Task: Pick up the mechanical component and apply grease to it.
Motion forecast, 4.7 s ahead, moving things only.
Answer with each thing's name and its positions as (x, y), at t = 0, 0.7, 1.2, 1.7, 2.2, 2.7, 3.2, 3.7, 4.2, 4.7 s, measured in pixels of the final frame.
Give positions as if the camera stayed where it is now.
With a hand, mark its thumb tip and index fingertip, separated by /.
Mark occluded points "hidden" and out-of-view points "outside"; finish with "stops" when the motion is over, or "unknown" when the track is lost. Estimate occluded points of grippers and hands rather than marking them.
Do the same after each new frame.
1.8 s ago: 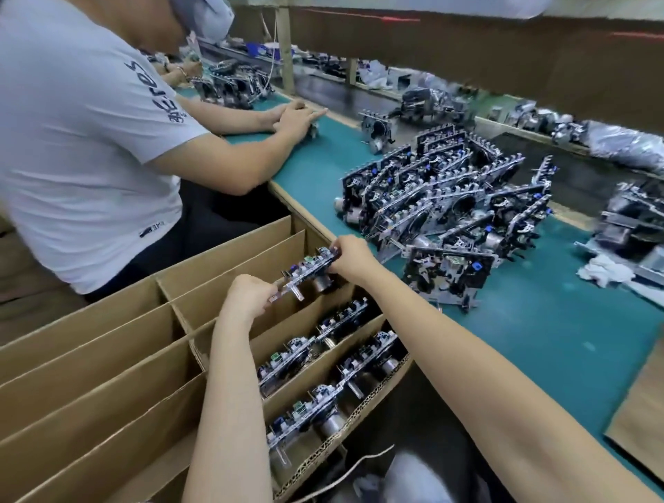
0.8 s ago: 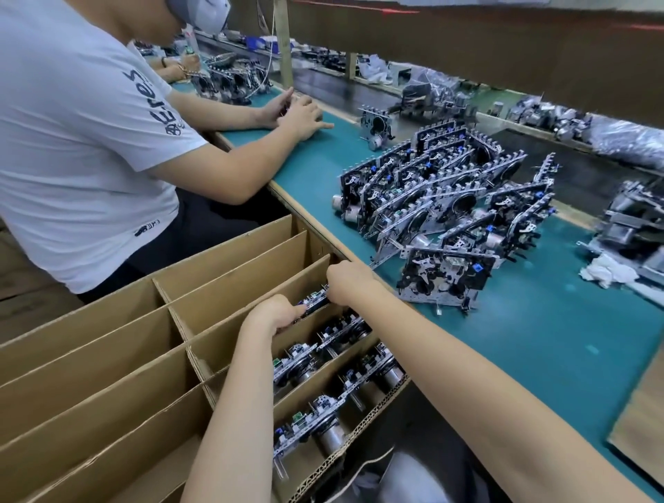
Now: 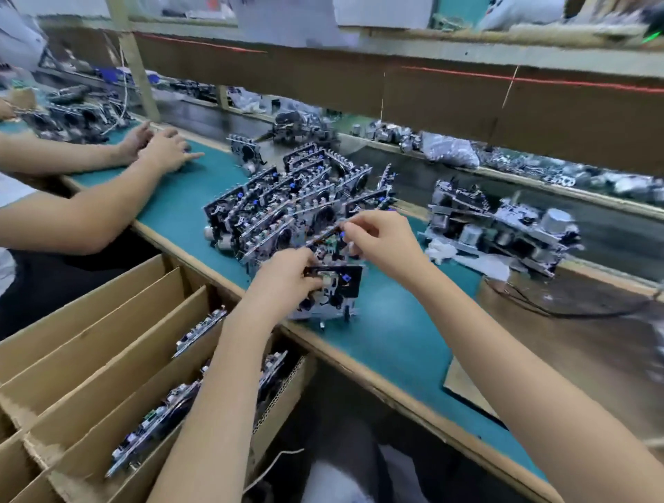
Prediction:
metal cassette mechanism: (327, 290) (471, 285) (454, 284) (447, 279) stops
black power cable with connector: (648, 303) (648, 303) outside (656, 297) outside outside outside outside outside outside
left hand: (323, 274)/(314, 258) (431, 271)/(454, 281) (429, 289)/(450, 287) (422, 288)/(443, 283) (430, 285)/(443, 282) (428, 286)/(443, 283) (425, 287)/(442, 282) (427, 286)/(440, 279) (427, 286)/(434, 282) (428, 287)/(433, 281)
right hand: (345, 224)/(342, 236) (524, 249)/(518, 265) (505, 272)/(519, 289) (515, 276)/(516, 290) (520, 270)/(545, 300) (517, 275)/(545, 304) (518, 274)/(542, 304) (515, 272)/(540, 301) (515, 269)/(542, 297) (513, 268)/(531, 298)

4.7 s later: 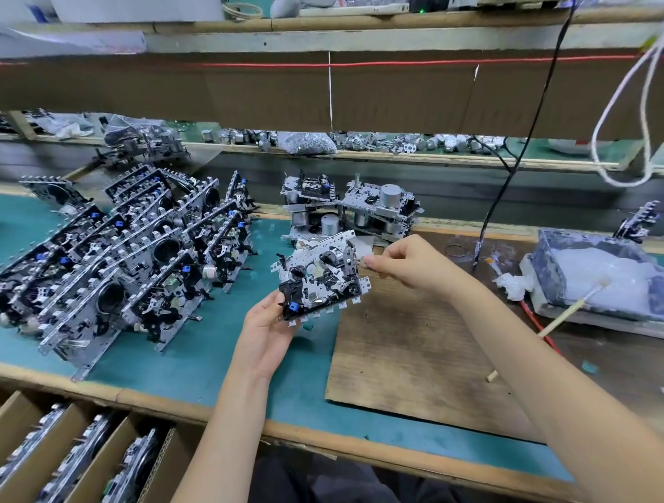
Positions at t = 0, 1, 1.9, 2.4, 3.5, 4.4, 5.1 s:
metal cassette mechanism: (322, 277) (323, 278) (328, 283) (330, 286) (335, 288) (326, 287) (325, 285)
wooden grease brush: (548, 330) (548, 330) (548, 330) (567, 310) (388, 275) (349, 262) (379, 272)
left hand: (290, 298)/(296, 289) (289, 297)/(304, 287) (290, 297)/(309, 294) (293, 296)/(316, 296) (298, 297)/(312, 288) stops
right hand: (359, 255)/(383, 278) (358, 244)/(364, 237) (438, 254)/(453, 261) (568, 304)/(550, 302) (372, 269)/(362, 273) (332, 298)/(332, 241) (354, 258)/(339, 248)

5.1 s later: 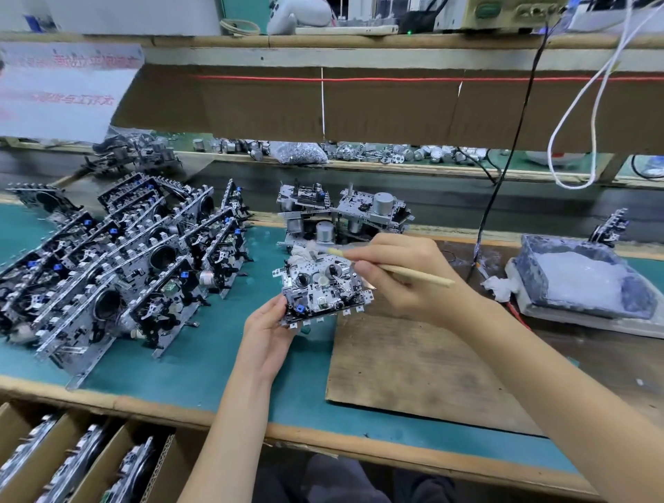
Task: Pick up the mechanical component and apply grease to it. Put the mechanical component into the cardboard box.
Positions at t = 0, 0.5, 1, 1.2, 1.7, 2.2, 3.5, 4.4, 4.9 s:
metal cassette mechanism: (323, 288) (322, 287) (320, 287) (320, 287) (318, 287) (322, 287) (322, 272) hidden hidden
wooden grease brush: (386, 268) (381, 284) (372, 286) (374, 289) (373, 295) (427, 270) (526, 327) stops
left hand: (288, 298)/(306, 292) (287, 299)/(303, 288) (287, 301)/(303, 290) (287, 301)/(303, 290) (286, 301)/(302, 291) (287, 301)/(305, 295) (296, 287)/(307, 286) unknown
right hand: (354, 260)/(339, 251) (360, 278)/(355, 284) (354, 283)/(346, 282) (357, 287)/(345, 286) (358, 295)/(345, 297) (421, 279)/(413, 260) (298, 298)/(292, 297) unknown

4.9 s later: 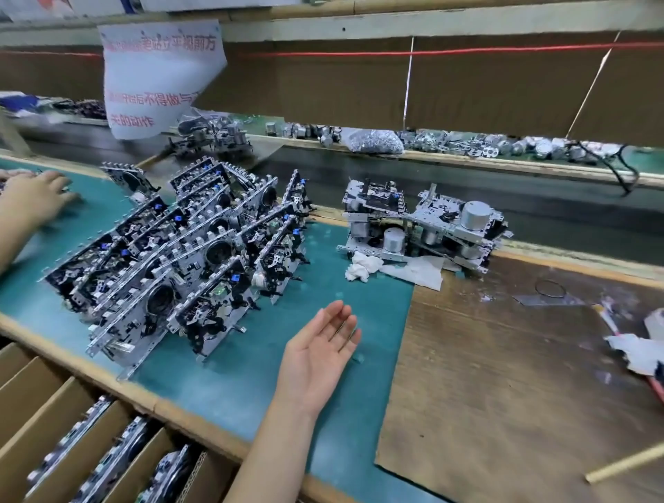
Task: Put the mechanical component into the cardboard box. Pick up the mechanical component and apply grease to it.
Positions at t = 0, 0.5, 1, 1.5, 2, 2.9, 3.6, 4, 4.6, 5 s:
metal cassette mechanism: hidden hidden (394, 325) (394, 326) (339, 326) outside outside stops
metal cassette mechanism: (213, 306) (213, 306) (213, 306) (213, 306) (213, 306) (213, 306) (213, 306) (198, 318) (289, 291) (389, 301)
black power cable with connector: (620, 171) (620, 171) (620, 171) (550, 258) (658, 296) stops

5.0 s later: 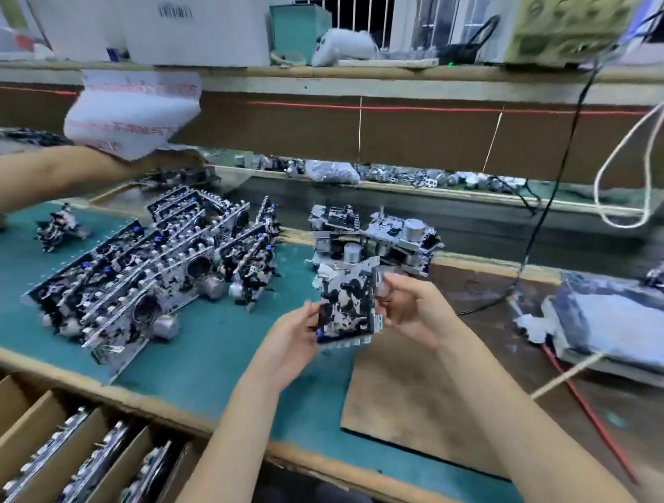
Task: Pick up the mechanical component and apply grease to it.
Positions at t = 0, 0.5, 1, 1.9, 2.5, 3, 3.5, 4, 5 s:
metal cassette mechanism: (350, 302) (331, 311) (335, 309) (336, 312) (331, 311) (331, 309) (334, 312) (336, 312) (341, 305)
black power cable with connector: (520, 272) (522, 269) (513, 276) (522, 282) (509, 279) (497, 279) (501, 279) (503, 280) (526, 275)
left hand: (312, 302)/(333, 303) (314, 316)/(327, 308) (307, 313)/(328, 303) (304, 313)/(324, 304) (302, 313)/(318, 302) (300, 312)/(316, 300) (303, 313)/(324, 304) (304, 313)/(327, 303) (317, 305)/(332, 295)
right hand: (375, 277)/(383, 290) (401, 278)/(403, 293) (387, 293)/(389, 300) (393, 291)/(412, 318) (386, 289)/(405, 319) (385, 286)/(402, 316) (384, 292)/(404, 319) (383, 293)/(402, 322) (349, 333)/(356, 247)

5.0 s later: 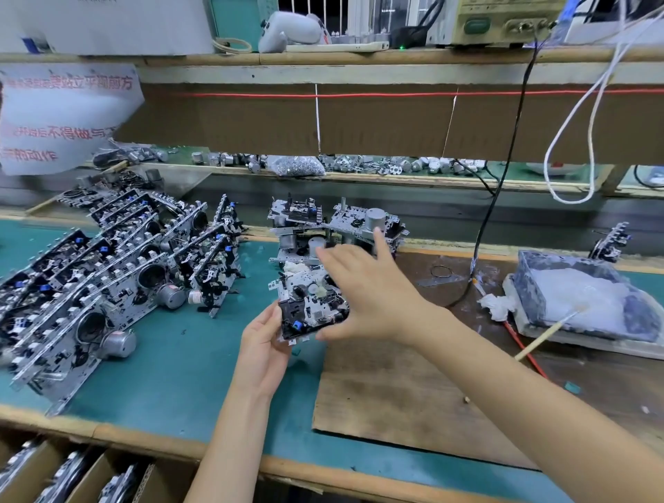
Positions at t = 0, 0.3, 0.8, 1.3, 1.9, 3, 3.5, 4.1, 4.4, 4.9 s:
metal cassette mechanism: (310, 302) (313, 305) (322, 299) (325, 302) (330, 304) (335, 304) (336, 305) (326, 311) (326, 304) (324, 302)
wooden grease brush: (527, 351) (527, 351) (527, 351) (542, 333) hidden (375, 299) (366, 301) (334, 281) (331, 302) (351, 327)
left hand: (282, 305)/(297, 293) (292, 306)/(305, 293) (286, 310)/(299, 297) (288, 308)/(303, 298) (294, 308)/(310, 300) (295, 309)/(306, 296) (297, 309)/(309, 296) (298, 309)/(309, 296) (291, 307)/(301, 296) (289, 308)/(301, 298)
right hand: (314, 332)/(316, 242) (322, 331)/(305, 261) (438, 291)/(453, 298) (543, 322)/(529, 321) (447, 268)/(426, 253) (374, 285)/(360, 290) (374, 280)/(354, 268) (332, 341)/(324, 263) (351, 286)/(334, 262) (359, 305)/(348, 304)

